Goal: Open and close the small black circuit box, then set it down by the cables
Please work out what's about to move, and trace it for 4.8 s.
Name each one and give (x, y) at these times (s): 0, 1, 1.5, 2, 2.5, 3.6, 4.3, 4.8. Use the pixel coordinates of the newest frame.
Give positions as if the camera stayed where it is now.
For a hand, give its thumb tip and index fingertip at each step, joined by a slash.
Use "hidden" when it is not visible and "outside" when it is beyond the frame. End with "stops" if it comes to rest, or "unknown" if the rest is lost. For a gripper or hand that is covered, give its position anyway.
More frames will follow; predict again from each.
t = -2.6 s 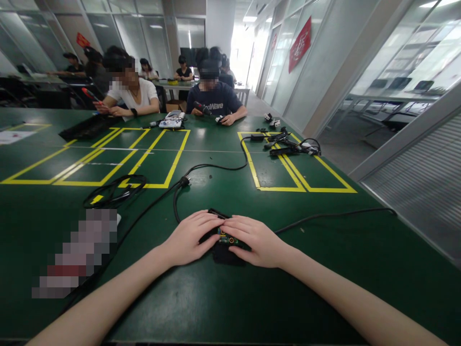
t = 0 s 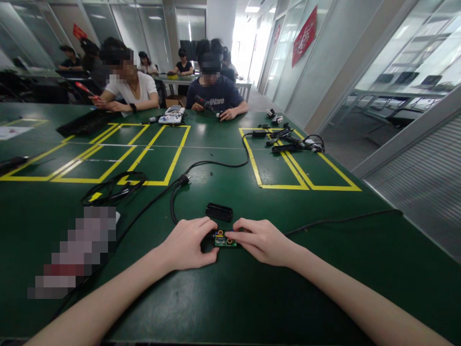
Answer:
left hand: (213, 248)/(215, 236) (218, 247)/(229, 227) (217, 247)/(227, 210) (218, 247)/(228, 220) (218, 247)/(227, 224) (222, 244)/(223, 232) (228, 254)/(226, 233) (227, 241)/(221, 232)
right hand: (239, 240)/(227, 238) (237, 224)/(232, 224) (239, 224)/(229, 218) (237, 231)/(229, 226) (237, 236)/(230, 231) (234, 244)/(223, 230) (233, 247)/(225, 233) (231, 248)/(227, 226)

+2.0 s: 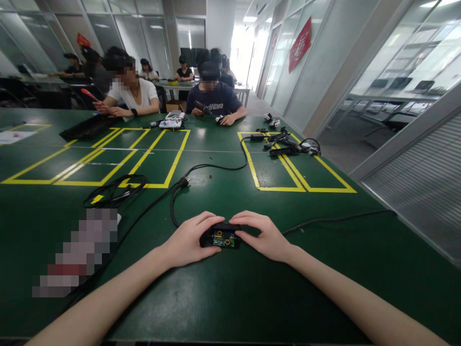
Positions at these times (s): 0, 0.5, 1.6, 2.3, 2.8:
left hand: (217, 248)/(226, 221) (216, 248)/(225, 225) (221, 244)/(222, 233) (227, 254)/(224, 234) (226, 242)/(220, 233)
right hand: (235, 232)/(228, 227) (235, 236)/(228, 231) (233, 245)/(222, 231) (231, 248)/(224, 234) (229, 249)/(225, 228)

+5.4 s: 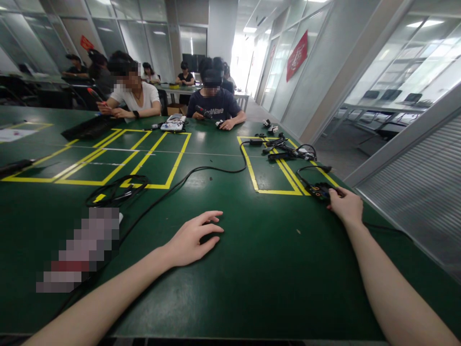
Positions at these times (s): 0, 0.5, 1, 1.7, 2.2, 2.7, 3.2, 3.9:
small black circuit box with power cord: (321, 192) (327, 190) (309, 192) (230, 243) (229, 240) (228, 238) (227, 235) (226, 231)
left hand: (215, 238)/(223, 236) (215, 238)/(223, 237) (216, 239)/(224, 237) (224, 257)/(230, 232) (222, 250)/(230, 217) (223, 259)/(224, 225) (214, 233)/(219, 229) (211, 228)/(215, 220)
right hand: (328, 189)/(331, 188) (321, 188)/(333, 180) (302, 194)/(306, 190) (233, 252)/(225, 238) (227, 246)/(225, 237) (225, 249)/(224, 229) (229, 241)/(224, 230) (235, 236)/(229, 223)

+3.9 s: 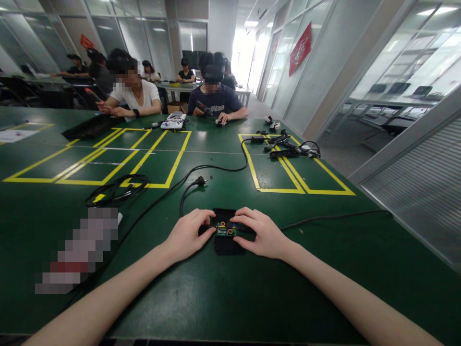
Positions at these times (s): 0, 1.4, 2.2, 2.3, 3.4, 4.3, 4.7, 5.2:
small black circuit box with power cord: (226, 231) (225, 220) (227, 230) (227, 230) (226, 223) stops
left hand: (211, 227)/(215, 219) (213, 218)/(218, 214) (219, 240)/(217, 227) (220, 240)/(216, 228) (210, 222)/(214, 225) (215, 234)/(220, 217) (215, 232)/(221, 210) (214, 233)/(220, 203)
right hand: (236, 236)/(230, 223) (237, 224)/(233, 212) (245, 229)/(245, 232) (245, 229)/(244, 232) (244, 225)/(238, 226) (237, 217)/(232, 217) (237, 219)/(234, 204) (236, 219)/(233, 208)

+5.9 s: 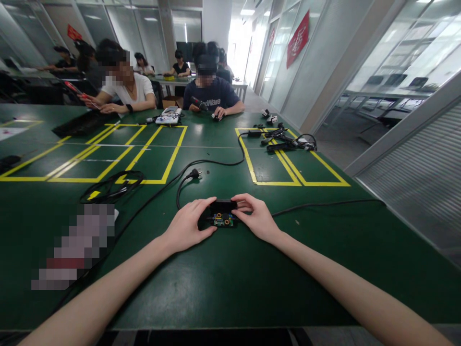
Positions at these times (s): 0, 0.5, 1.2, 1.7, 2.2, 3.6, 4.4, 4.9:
small black circuit box with power cord: (223, 217) (223, 219) (222, 222) (221, 226) (219, 226) (219, 222) (322, 158) (308, 178)
left hand: (213, 226)/(218, 200) (213, 227)/(218, 215) (216, 229)/(217, 217) (221, 232)/(219, 222) (224, 236)/(220, 220) (222, 222)/(219, 217) (210, 218)/(213, 215) (207, 217)/(211, 214)
right hand: (233, 212)/(230, 202) (232, 215)/(230, 214) (226, 230)/(220, 217) (224, 233)/(221, 221) (228, 231)/(220, 219) (228, 233)/(216, 215) (317, 163)/(322, 153) (304, 182)/(307, 173)

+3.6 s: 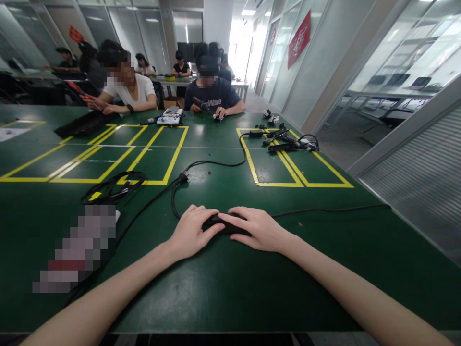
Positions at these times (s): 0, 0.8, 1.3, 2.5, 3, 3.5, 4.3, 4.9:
small black circuit box with power cord: (221, 224) (325, 159) (311, 179) (318, 182) (321, 179) (295, 197) (228, 242) (227, 226)
left hand: (223, 224)/(221, 218) (211, 220)/(214, 217) (209, 219)/(213, 215) (209, 220)/(213, 216) (210, 220)/(213, 218) (210, 220)/(213, 218) (224, 245)/(229, 230) (223, 242)/(226, 211)
right hand: (230, 235)/(218, 216) (320, 164)/(324, 153) (306, 183)/(310, 174) (327, 178)/(332, 173) (316, 180)/(328, 173) unknown

